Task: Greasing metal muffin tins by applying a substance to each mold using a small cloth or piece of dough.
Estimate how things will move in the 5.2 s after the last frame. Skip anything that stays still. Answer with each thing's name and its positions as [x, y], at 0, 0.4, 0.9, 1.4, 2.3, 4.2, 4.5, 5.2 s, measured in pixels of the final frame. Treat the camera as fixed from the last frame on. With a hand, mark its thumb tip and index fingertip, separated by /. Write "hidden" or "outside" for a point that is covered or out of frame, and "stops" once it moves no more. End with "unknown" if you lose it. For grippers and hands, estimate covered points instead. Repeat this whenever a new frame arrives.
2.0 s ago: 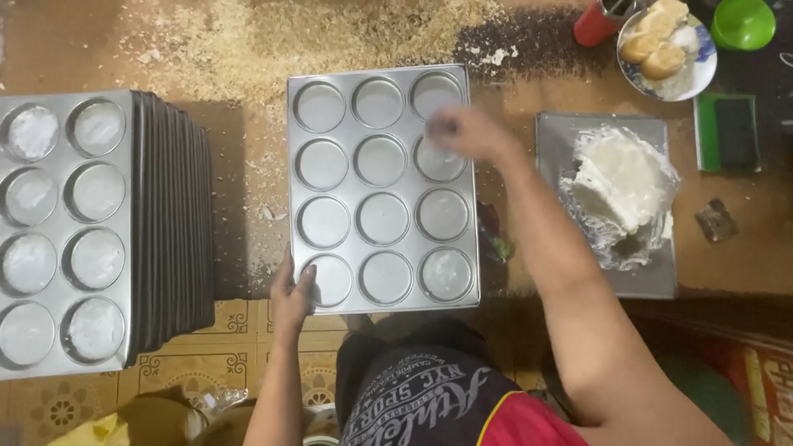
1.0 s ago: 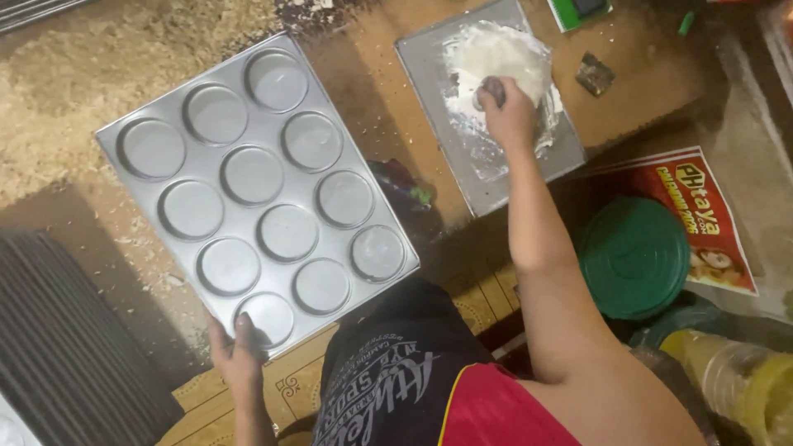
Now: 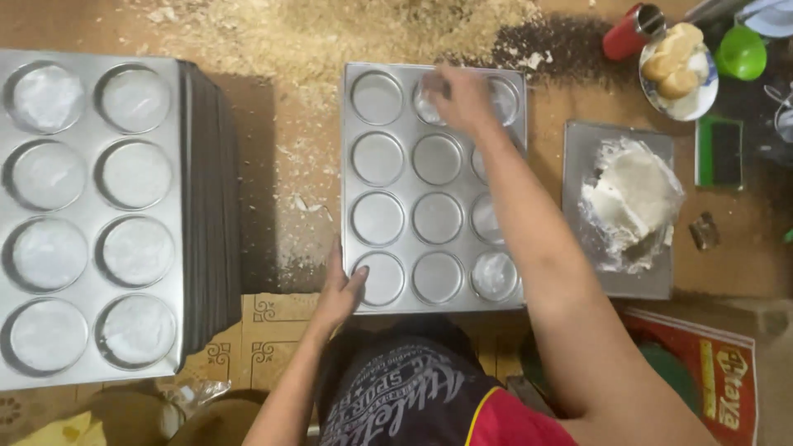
12-cup metal muffin tin: [436, 188] [438, 186] [438, 188] [410, 184] [438, 179] hidden [119, 242] [49, 211]
small dark greasing cloth wad: [432, 85] [370, 76] [414, 153] [606, 208] [369, 217] [535, 236] [632, 218] [604, 224]
frayed multicolored wiping rag: [535, 235] [535, 235] [535, 235] [535, 235] [535, 235] [535, 235] [535, 235] [518, 218]
left hand: [363, 269]/[336, 238] [364, 265]/[336, 234] [370, 266]/[338, 236] [351, 294]/[337, 265] [356, 301]/[344, 263] unknown
right hand: [427, 93]/[431, 76] [361, 87]/[368, 82] [410, 163]/[407, 148] [600, 207]/[610, 202] [364, 230]/[363, 216] [525, 237]/[536, 226] [627, 212]/[640, 212] [518, 243]/[527, 235]

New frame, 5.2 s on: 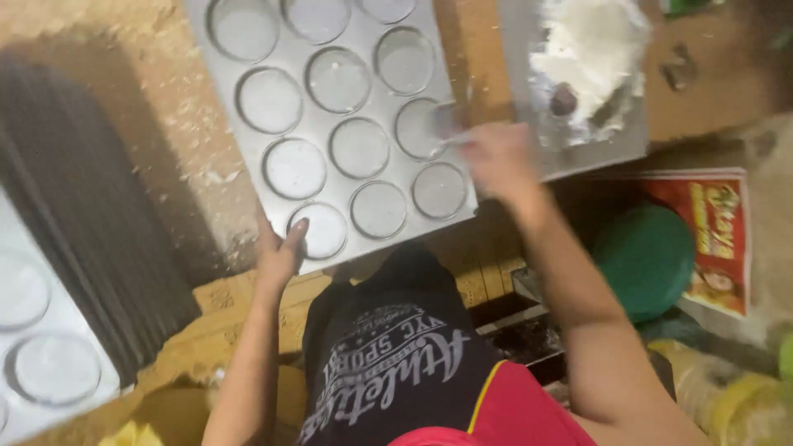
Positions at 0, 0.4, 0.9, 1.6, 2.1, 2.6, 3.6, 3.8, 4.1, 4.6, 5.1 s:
12-cup metal muffin tin: [348, 114] [345, 115] [325, 112] [339, 109] [341, 107] [357, 111] [361, 108] [361, 107] [356, 100] [347, 103] [347, 104]
frayed multicolored wiping rag: [449, 125] [386, 170] [299, 194] [384, 210] [226, 150] [259, 136] [276, 128] [323, 178] [267, 201] [315, 192] [287, 261]
left hand: [314, 210]/[261, 191] [301, 224]/[256, 196] [303, 222]/[288, 210] [300, 208]/[255, 183] [281, 219]/[244, 196] [290, 222]/[249, 199] [289, 220]/[246, 197] [286, 220]/[247, 195] [291, 219]/[253, 192] [293, 221]/[249, 198] [269, 156]/[223, 132]
right hand: [455, 154]/[462, 142] [401, 194]/[385, 165] [314, 226]/[306, 225] [396, 227]/[403, 230] [255, 138]/[256, 128] [271, 137]/[273, 127] [289, 126]/[286, 126] [341, 180]/[335, 171] [280, 204]/[275, 199] [323, 204]/[325, 196] [285, 275]/[293, 274]

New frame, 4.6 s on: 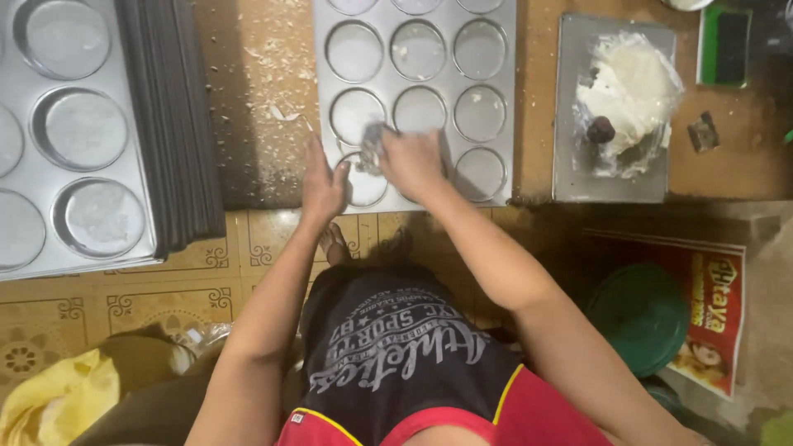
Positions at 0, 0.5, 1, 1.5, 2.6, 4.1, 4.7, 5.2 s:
12-cup metal muffin tin: [419, 82] [417, 83] [418, 79] [419, 78] [411, 72] [414, 80] [400, 68] [406, 76]
frayed multicolored wiping rag: [374, 146] [341, 192] [386, 133] [464, 163] [456, 58] [408, 7] outside outside
left hand: [350, 165]/[316, 135] [343, 104]/[310, 70] [340, 103]/[314, 68] [341, 101]/[314, 73] [337, 96]/[307, 71] [339, 92]/[309, 71] [323, 89]/[300, 68] [332, 98]/[305, 76]
right hand: [381, 158]/[384, 152] [340, 200]/[346, 204] [383, 146]/[390, 144] [469, 176]/[474, 176] [463, 81]/[471, 78] [420, 8]/[419, 21] outside outside

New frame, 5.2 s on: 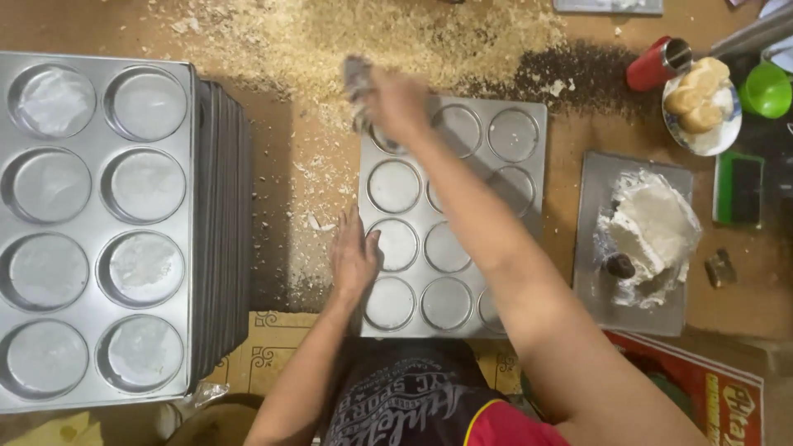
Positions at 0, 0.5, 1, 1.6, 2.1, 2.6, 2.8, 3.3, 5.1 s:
12-cup metal muffin tin: [451, 219] [454, 218] [450, 217] [454, 217] [456, 217] [451, 216] [455, 212] [455, 217] [396, 157]
frayed multicolored wiping rag: [359, 87] [403, 166] [410, 123] [484, 118] [485, 113] [454, 151] [493, 148] [494, 91] [541, 261]
left hand: [380, 233]/[356, 206] [385, 232]/[358, 206] [380, 230]/[356, 204] [383, 235]/[359, 207] [386, 233]/[361, 208] [381, 229]/[359, 202] [380, 230]/[357, 201] [388, 230]/[362, 204] [326, 205]/[296, 214]
right hand: [368, 103]/[372, 93] [412, 178]/[415, 172] [421, 144]/[420, 131] [492, 115]/[498, 109] [497, 113]/[494, 114] [453, 176]/[461, 159] [498, 173]/[503, 167] [500, 107]/[496, 97] [598, 252]/[608, 246]

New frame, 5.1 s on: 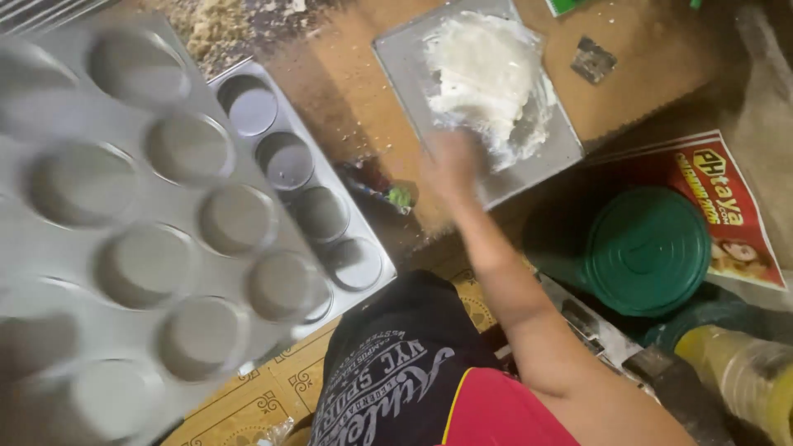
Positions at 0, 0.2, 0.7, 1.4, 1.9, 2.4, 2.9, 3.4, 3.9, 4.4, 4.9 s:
12-cup metal muffin tin: [130, 223] [232, 226] [243, 236] [235, 236] [237, 236] [238, 236] [253, 229] [242, 232] [234, 238] [241, 238] [252, 233]
small dark greasing cloth wad: hidden [468, 137] [357, 241] [301, 228] [220, 133] [171, 150] [150, 249] [227, 222] [481, 114] [243, 262] [238, 363]
left hand: [68, 326]/[38, 357] [163, 296]/[151, 284] [235, 325]/[182, 316] [223, 331]/[180, 321] [227, 334]/[189, 321] [220, 336]/[187, 321] [223, 334]/[187, 320] [229, 328]/[202, 325] [228, 323]/[189, 317] [201, 341]/[183, 323] [203, 337]/[193, 317]
right hand: [427, 152]/[431, 141] [456, 150]/[461, 136] [349, 261]/[354, 251] [303, 230]/[291, 222] [230, 143]/[213, 137] [188, 158]/[165, 159] [152, 257]/[150, 246] [226, 234]/[216, 214] [474, 118]/[482, 103] [242, 267]/[234, 251] [230, 363]/[220, 355]

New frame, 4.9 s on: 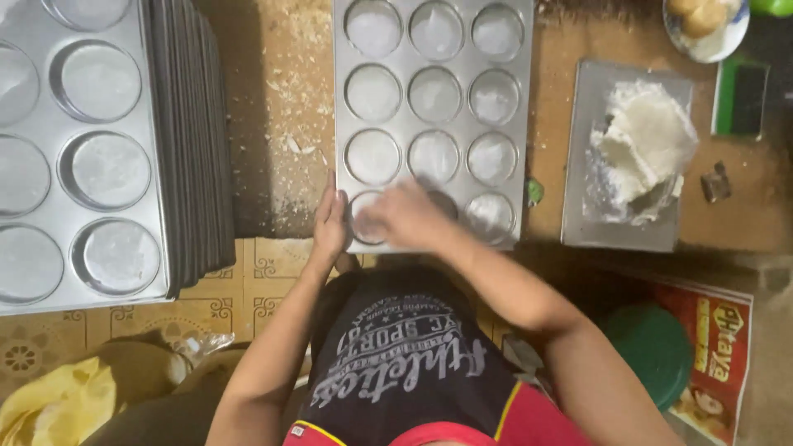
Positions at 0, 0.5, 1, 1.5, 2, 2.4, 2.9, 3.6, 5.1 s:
12-cup metal muffin tin: [434, 125] [441, 119] [394, 106] outside [183, 200] stops
small dark greasing cloth wad: [368, 223] [432, 203] [411, 66] [436, 141] [640, 147] [610, 176] stops
frayed multicolored wiping rag: [534, 192] [534, 192] [534, 192] [534, 192] [534, 192] [528, 149] [480, 147] [355, 164] [324, 166]
left hand: [336, 185]/[330, 163] [363, 191]/[337, 161] [311, 192]/[293, 174] outside unknown
right hand: [365, 217]/[360, 205] [439, 208]/[433, 196] [410, 78]/[402, 54] [433, 147]/[434, 131] [627, 145]/[645, 139] [510, 169]/[524, 153] [464, 185]/[473, 174] [364, 187]/[366, 173] [354, 166]/[351, 167]

